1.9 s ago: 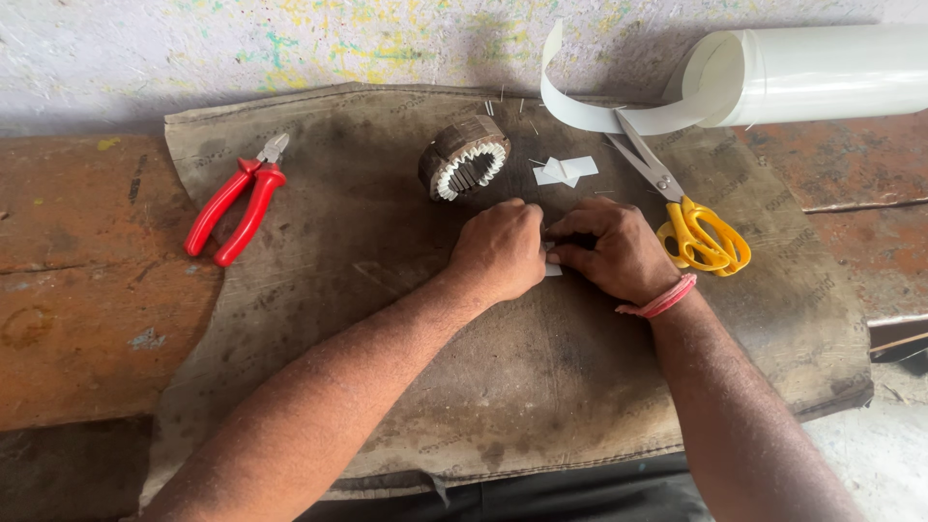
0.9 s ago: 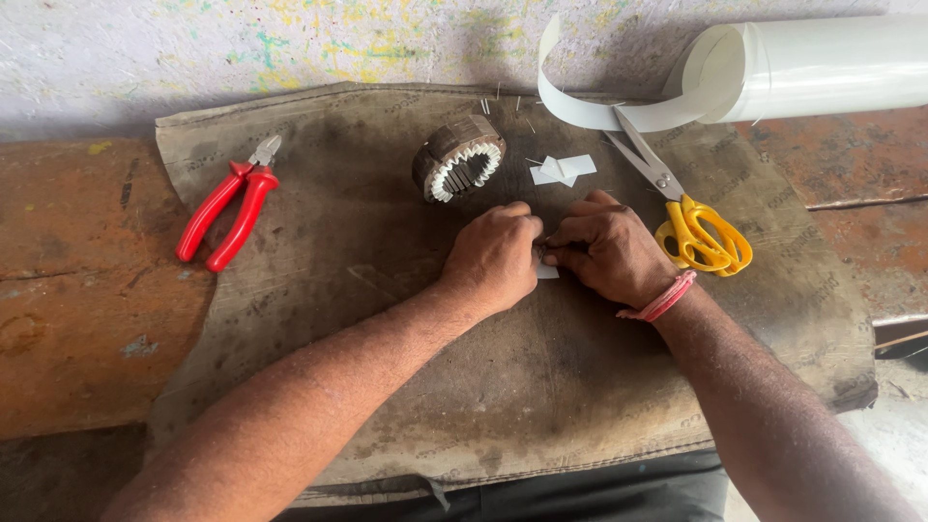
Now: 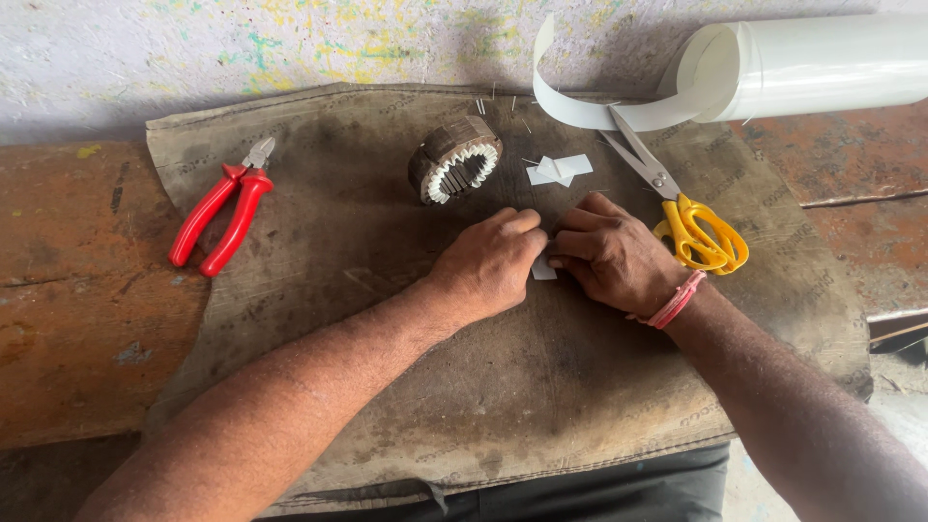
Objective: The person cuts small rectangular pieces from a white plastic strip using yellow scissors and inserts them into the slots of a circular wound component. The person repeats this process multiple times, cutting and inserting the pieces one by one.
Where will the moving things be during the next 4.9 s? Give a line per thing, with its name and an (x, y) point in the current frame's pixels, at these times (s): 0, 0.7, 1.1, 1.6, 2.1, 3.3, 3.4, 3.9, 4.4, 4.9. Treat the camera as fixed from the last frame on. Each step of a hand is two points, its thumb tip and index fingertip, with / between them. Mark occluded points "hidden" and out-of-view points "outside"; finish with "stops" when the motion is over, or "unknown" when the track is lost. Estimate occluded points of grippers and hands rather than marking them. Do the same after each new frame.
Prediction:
small yellow-handled scissors: (673, 200) (664, 176) (714, 286) (699, 289) (686, 280) (655, 267) (655, 267) (655, 267) (655, 267) (716, 300)
small white plastic piece: (542, 267) (550, 262) (548, 269) (549, 256) (549, 258) (549, 258) (548, 258) (551, 259) (548, 261) (545, 244)
left hand: (523, 252)/(521, 260) (531, 264)/(535, 260) (548, 251)/(522, 245) (539, 263)/(524, 250) (529, 278)/(520, 269) (538, 264)/(522, 259) (537, 265)/(520, 260) (535, 260)/(521, 260) (526, 242)/(532, 228) (527, 254)/(542, 211)
right hand: (555, 267)/(556, 254) (661, 172)/(654, 157) (625, 233)/(609, 235) (570, 259)/(595, 260) (562, 254)/(579, 254) (601, 243)/(607, 219) (598, 242)/(601, 220) (603, 247)/(609, 218) (619, 244)/(621, 209) (618, 238)/(596, 223)

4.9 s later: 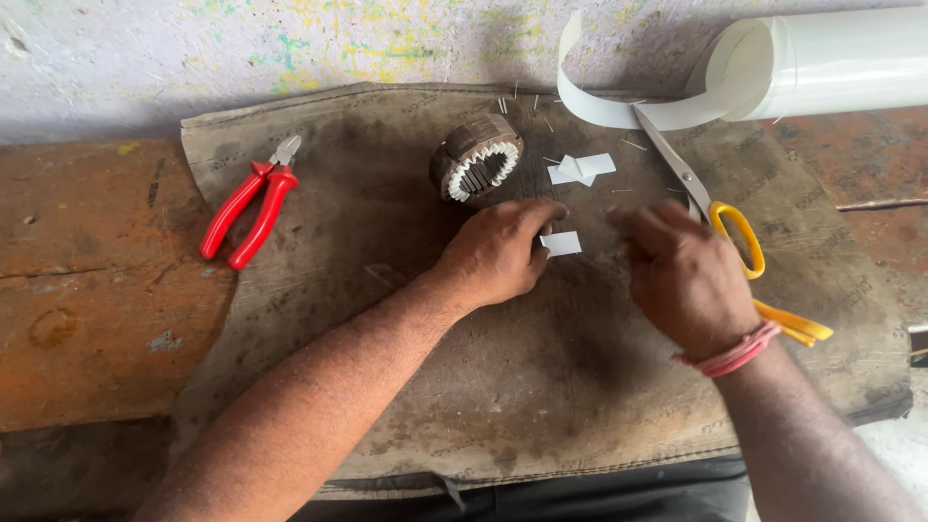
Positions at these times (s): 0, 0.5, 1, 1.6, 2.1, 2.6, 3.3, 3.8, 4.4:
small yellow-handled scissors: (732, 302) (677, 277) (681, 272) (693, 285) (661, 270) stops
small white plastic piece: (560, 244) (558, 249) (558, 246) (561, 247) (562, 224) (477, 180) (461, 179) (461, 179) (470, 181)
left hand: (542, 253)/(557, 210) (525, 256)/(559, 204) (519, 254)/(545, 222) (545, 255)/(545, 227) (555, 225)/(558, 216) (435, 108)/(419, 90) (454, 123)/(457, 135) stops
right hand: (634, 238)/(611, 223) (585, 262)/(561, 243) (593, 269)/(560, 248) (600, 284)/(576, 265) (572, 240)/(573, 216) (498, 198)/(487, 187) (489, 195)/(462, 181) (480, 193)/(462, 183) (492, 203)/(473, 164)

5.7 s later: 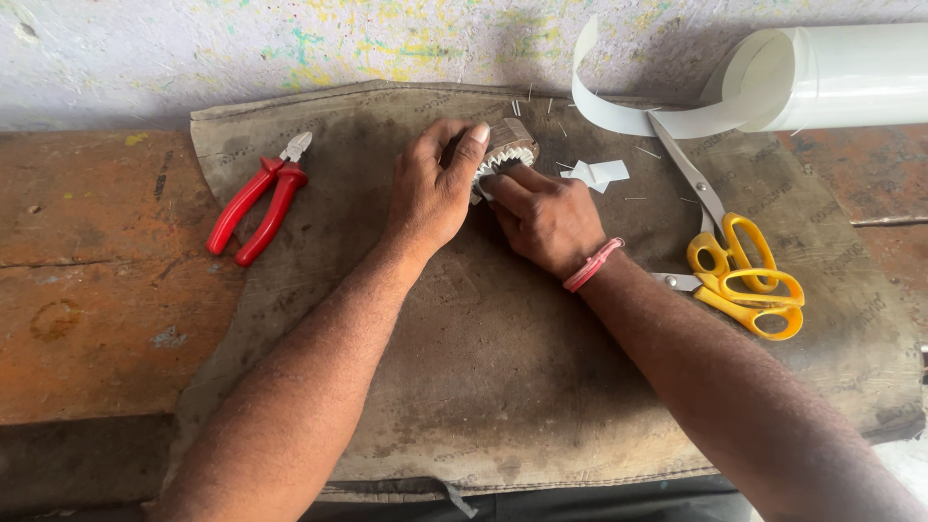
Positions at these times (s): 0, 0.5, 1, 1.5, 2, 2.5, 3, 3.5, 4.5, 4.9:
large yellow-handled scissors: (710, 202) (710, 202) (715, 208) (759, 170) (630, 205) (602, 207) (597, 206) (598, 207) (598, 207) (704, 188)
small white plastic piece: (486, 188) (526, 178) (547, 202) (557, 207) (563, 72) (564, 65) (557, 68) (558, 69) (551, 71) (558, 77)
left hand: (481, 128)/(480, 138) (504, 186)/(530, 150) (548, 201)/(548, 199) (557, 206)/(552, 211) (566, 60)/(556, 72) (560, 59)/(553, 75) (555, 62)/(551, 79) (555, 62)/(550, 81) (550, 65)/(541, 83) (566, 86)/(579, 72)
right hand: (500, 203)/(487, 184) (544, 190)/(544, 187) (713, 255)/(742, 237) (780, 209)/(794, 159) (653, 279)/(620, 198) (615, 292)/(601, 214) (612, 290)/(600, 211) (614, 290)/(601, 213) (610, 288)/(600, 223) (686, 225)/(704, 203)

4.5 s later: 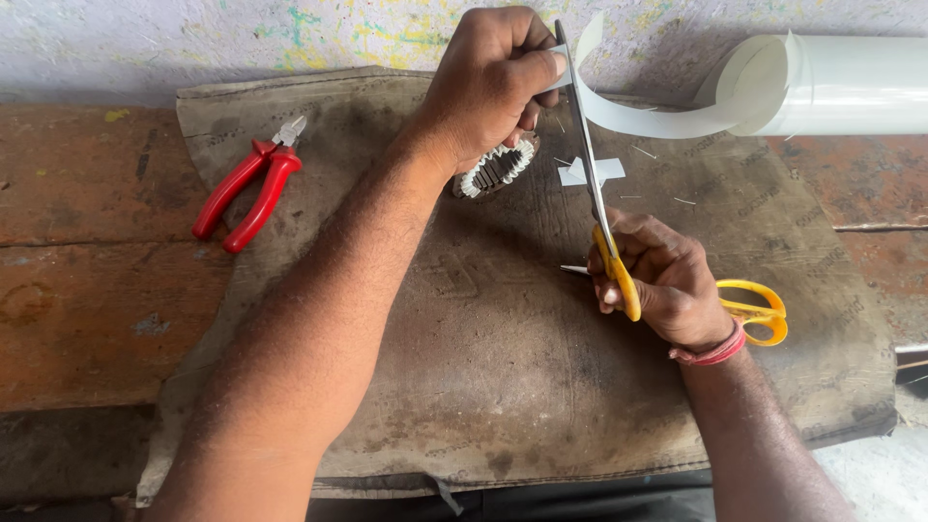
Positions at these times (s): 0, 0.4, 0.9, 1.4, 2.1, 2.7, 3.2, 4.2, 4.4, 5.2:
small yellow-handled scissors: (719, 299) (719, 299) (719, 299) (686, 274) (706, 264) (699, 259) (717, 257) (725, 263) (712, 266) (763, 291)
large yellow-handled scissors: (599, 206) (700, 191) (704, 210) (717, 209) stops
small white plastic piece: (558, 67) (566, 72) (568, 235) (557, 248) (564, 253) (564, 254) (566, 257) (565, 254) (564, 257) (582, 249)
left hand: (558, 60)/(547, 78) (574, 82)/(587, 68) (566, 214)/(572, 215) (555, 232)/(555, 225) (555, 235)/(564, 212) (554, 236)/(565, 197) (553, 234)/(568, 215) (541, 244)/(558, 228) (547, 259)/(559, 237) (558, 263)/(588, 173)
right hand: (608, 287)/(599, 222) (681, 227)/(699, 206) (718, 243)/(719, 237) (647, 267)/(663, 257) (573, 252)/(571, 221) (572, 250)/(564, 227) (579, 254)/(567, 234) (595, 260)/(575, 247) (621, 233)/(615, 211) (610, 246)/(607, 241)

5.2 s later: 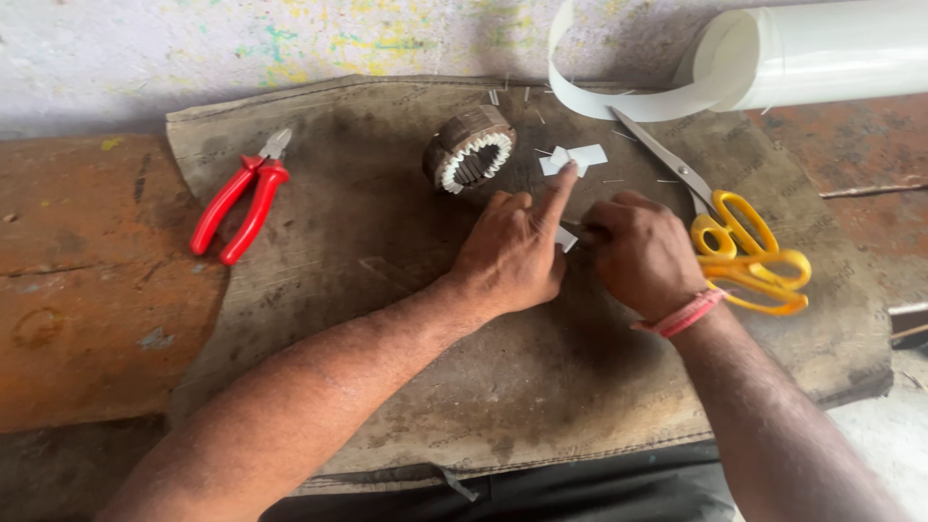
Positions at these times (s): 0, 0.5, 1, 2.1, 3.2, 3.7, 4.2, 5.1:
small yellow-handled scissors: (693, 268) (683, 265) (684, 273) (678, 281) (677, 293) (655, 305) (607, 276) (607, 276)
large yellow-handled scissors: (700, 187) (700, 187) (700, 187) (700, 187) (700, 187) (700, 187) (701, 185) (581, 158)
small white plastic piece: (566, 238) (564, 241) (565, 239) (564, 230) (567, 232) (568, 231) (563, 169) (530, 44)
left hand: (545, 254)/(564, 162) (542, 255)/(561, 167) (538, 255)/(557, 171) (550, 255)/(552, 172) (530, 247)/(566, 183) (568, 238)/(555, 220) (560, 182)/(554, 172) (542, 43)/(529, 51)
right hand: (593, 233)/(589, 228) (573, 238)/(584, 234) (578, 230)/(584, 229) (585, 251)/(567, 238) (596, 271)/(569, 245) (561, 303)/(559, 289) (707, 225)/(728, 190) (600, 223)/(567, 151)

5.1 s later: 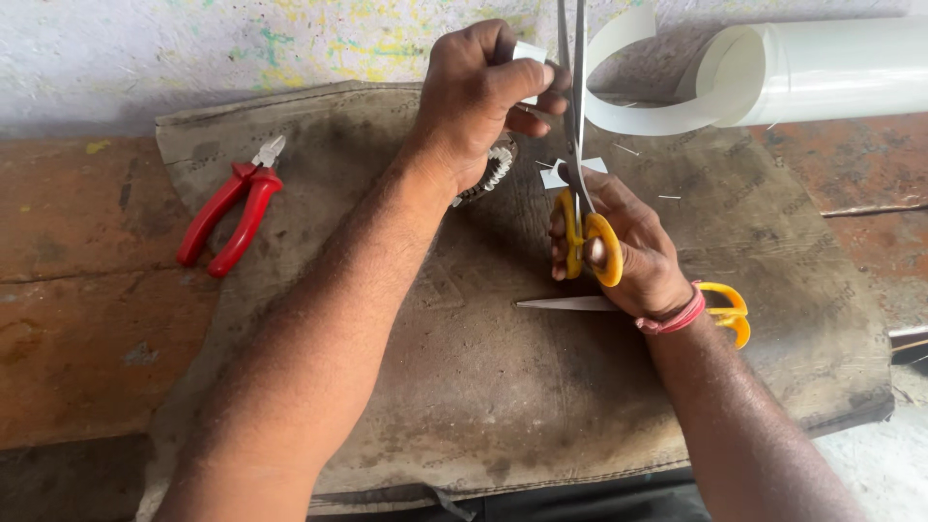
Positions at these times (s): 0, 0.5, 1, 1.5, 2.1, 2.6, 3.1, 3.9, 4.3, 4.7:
large yellow-handled scissors: (577, 181) (564, 190) (562, 195) (553, 196) (551, 197) (552, 198) (554, 200) (571, 193) (624, 172) (666, 194)
small white plastic piece: (529, 70) (521, 59) (529, 71) (517, 54) (523, 50) (522, 50) (523, 49) (556, 87) (545, 74) (561, 101)
left hand: (541, 69)/(528, 76) (533, 53)/(533, 70) (532, 57)/(525, 62) (519, 61)/(518, 47) (525, 59)/(522, 46) (525, 59)/(523, 42) (526, 58)/(521, 43) (559, 95)/(554, 76) (539, 83)/(566, 44) (550, 92)/(547, 80)
right hand: (598, 249)/(563, 174) (583, 259)/(553, 182) (585, 259)/(551, 188) (572, 271)/(544, 195) (555, 269)/(545, 195) (564, 265)/(547, 187) (565, 266)/(547, 189) (570, 251)/(561, 180) (591, 214)/(623, 168) (658, 231)/(676, 228)

